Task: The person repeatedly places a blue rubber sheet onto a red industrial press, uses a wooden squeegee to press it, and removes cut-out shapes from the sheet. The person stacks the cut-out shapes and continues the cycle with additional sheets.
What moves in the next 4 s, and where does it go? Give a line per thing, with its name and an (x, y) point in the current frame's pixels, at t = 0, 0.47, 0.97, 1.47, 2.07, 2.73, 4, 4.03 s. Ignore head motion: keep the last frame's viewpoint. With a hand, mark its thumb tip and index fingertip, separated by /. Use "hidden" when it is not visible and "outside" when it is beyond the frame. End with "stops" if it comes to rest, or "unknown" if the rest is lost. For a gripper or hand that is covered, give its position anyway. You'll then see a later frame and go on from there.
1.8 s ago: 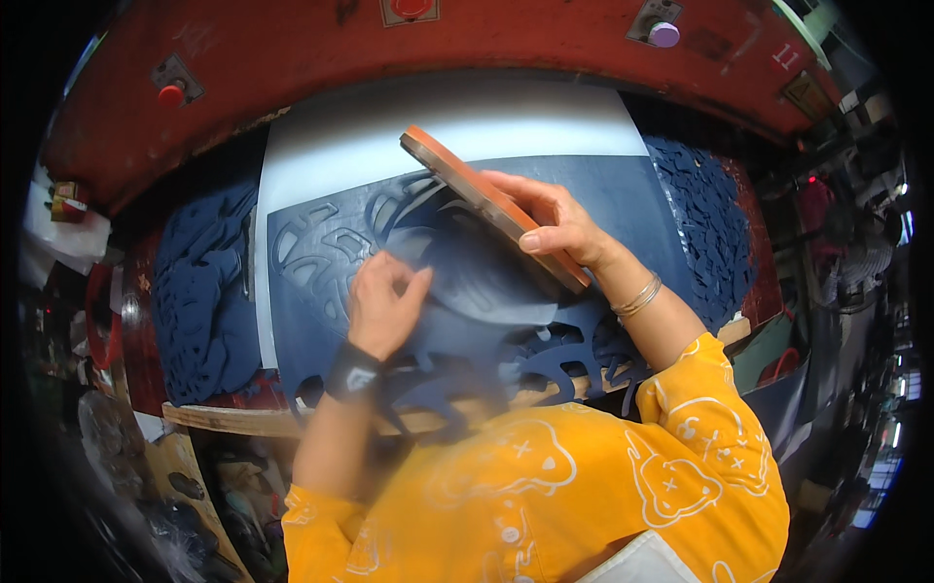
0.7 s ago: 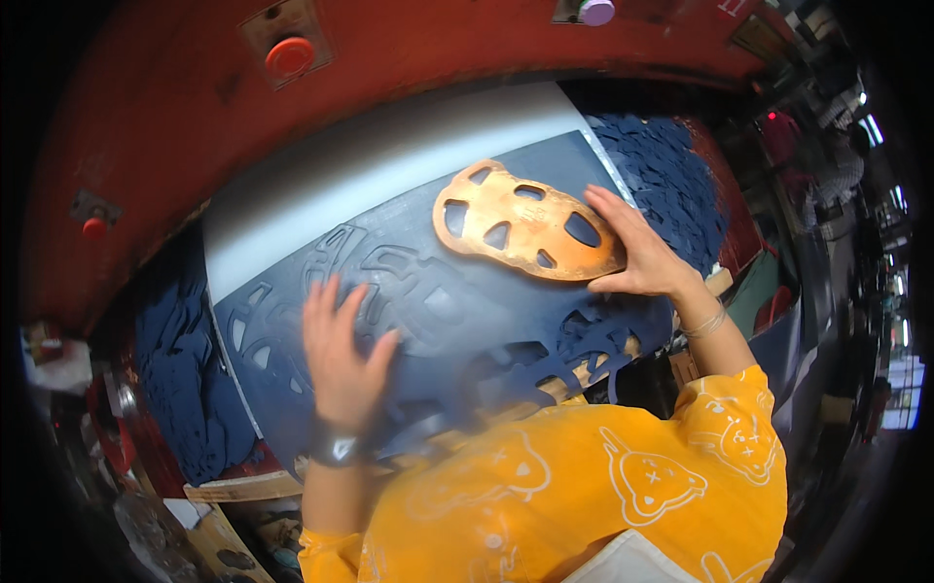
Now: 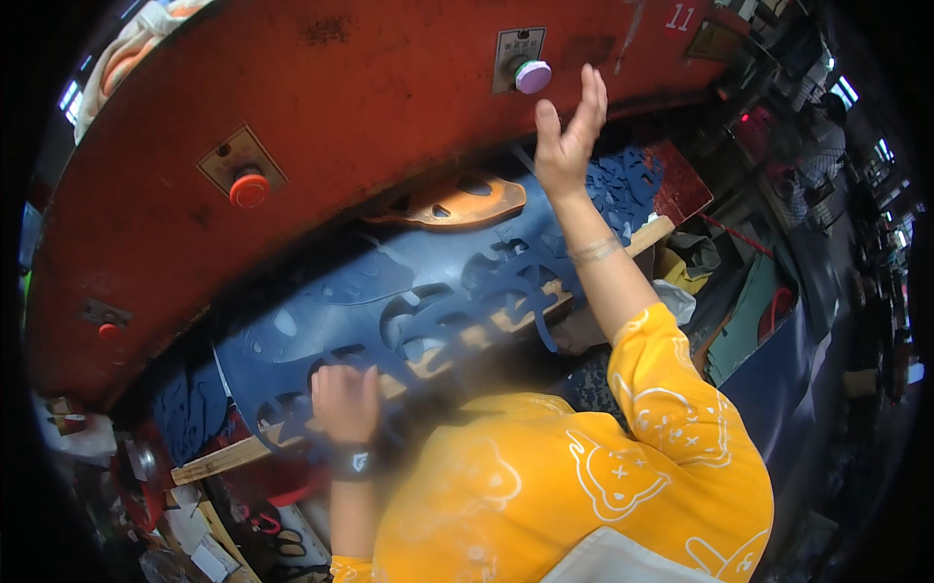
orange cutting die: (455, 204) (455, 204) (455, 204) (455, 204) (440, 236) (542, 174) (595, 193) (595, 193)
blue rubber sheet: (409, 306) (417, 318) (430, 308) (409, 287) (418, 317) stops
bunch of blue rubber cut-outs: hidden hidden hidden hidden hidden (463, 238) (405, 210) (390, 214)
left hand: (368, 371)/(354, 380) (360, 360)/(345, 373) (348, 361)/(336, 373) (352, 373)/(338, 381) (476, 342)/(479, 307) (496, 287)/(494, 255) (383, 209)/(389, 186) (358, 203)/(369, 181)
right hand: (524, 113)/(578, 72) (579, 210)/(597, 182) (570, 249)/(576, 237) (571, 244)/(585, 233) (494, 285)/(455, 233) (564, 191)/(544, 167) (455, 231)/(471, 237) (464, 228)/(479, 235)

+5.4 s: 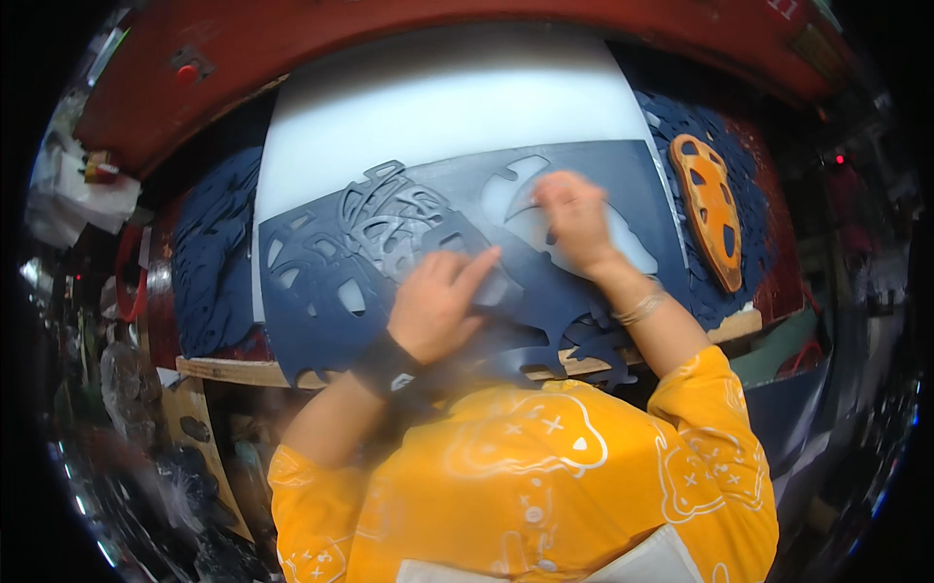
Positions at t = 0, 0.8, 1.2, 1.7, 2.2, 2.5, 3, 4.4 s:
blue rubber sheet: (489, 262) (489, 262) (489, 262) (446, 312) (454, 318) (449, 303) (397, 332) (435, 299)
bunch of blue rubber cut-outs: (420, 238) (417, 241) (353, 226) (183, 186) (316, 297) (313, 299) (242, 303) (195, 288)
left hand: (474, 314)/(495, 253) (469, 307)/(476, 254) (359, 218)/(357, 181) (116, 211)/(122, 177) (375, 358)/(383, 303) (385, 363)/(392, 305) (272, 279)/(252, 235) (259, 318)/(218, 294)
right hand: (546, 183)/(540, 194) (517, 180)/(516, 164) (452, 245)/(460, 238) (498, 237)/(519, 242) (511, 233)/(531, 239) (519, 227)/(538, 236) (395, 264)/(395, 234) (627, 223)/(632, 196)

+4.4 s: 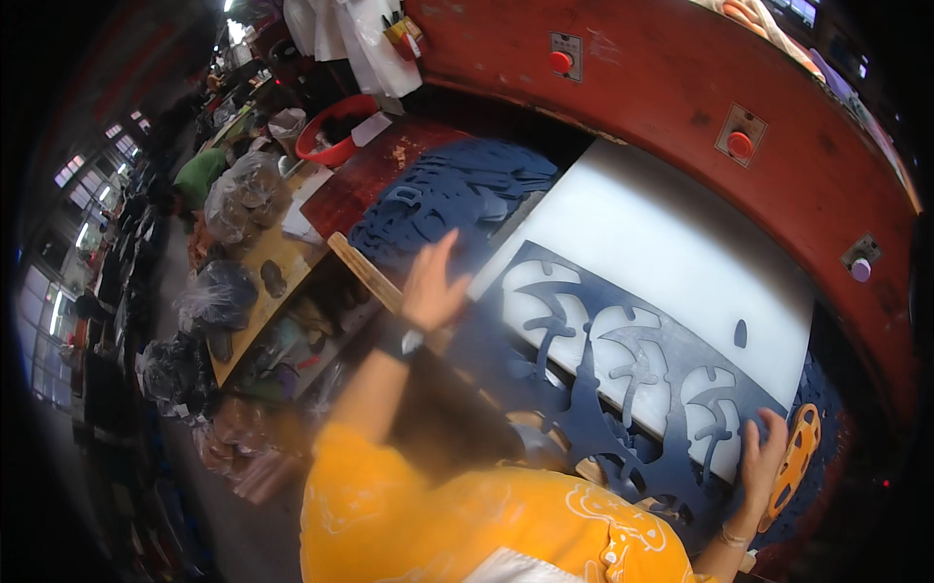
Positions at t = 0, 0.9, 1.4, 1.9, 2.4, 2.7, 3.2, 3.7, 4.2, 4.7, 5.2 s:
blue rubber sheet: (591, 386) outside hidden outside hidden hidden hidden hidden hidden hidden hidden
thick stack of blue rubber cut-outs: hidden hidden hidden hidden (380, 258) (380, 258) (403, 263) (383, 260) (250, 172) (350, 268) (345, 266)
left hand: (465, 283)/(453, 235) (669, 284)/(631, 295) unknown
right hand: (747, 434)/(761, 418) outside unknown

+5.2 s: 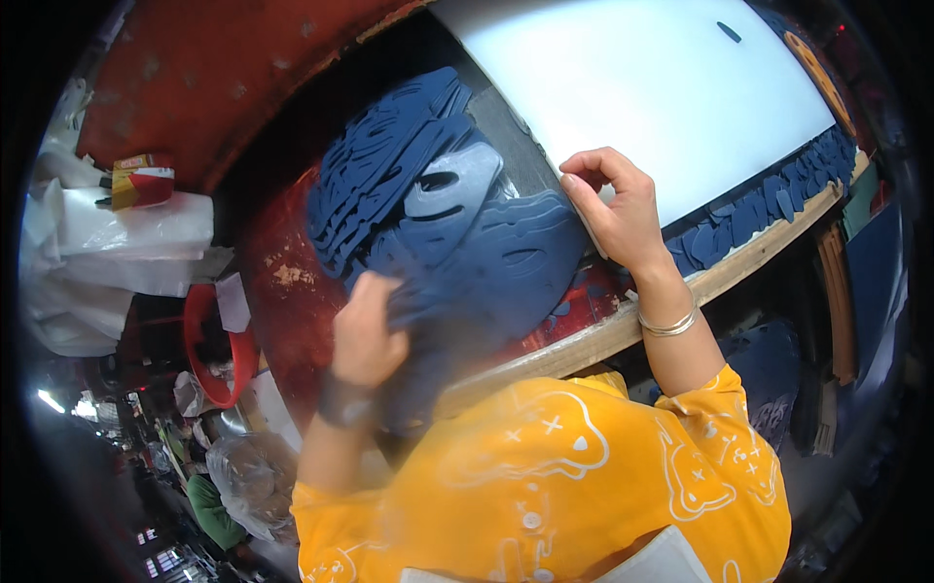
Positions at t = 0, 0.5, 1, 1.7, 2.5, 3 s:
thick stack of blue rubber cut-outs: (423, 328) (285, 213) (370, 199) (365, 223) (377, 225) (225, 303)
left hand: (385, 319)/(386, 278) (286, 166)/(319, 147) (364, 179)/(416, 128) (351, 206)/(378, 172) (356, 220)/(388, 162) (199, 295)/(186, 276)
right hand: (569, 177)/(568, 169) (567, 194)/(564, 184) (563, 203)/(561, 192) (440, 180)/(436, 162) (535, 88)/(532, 73) (350, 313)/(289, 189)

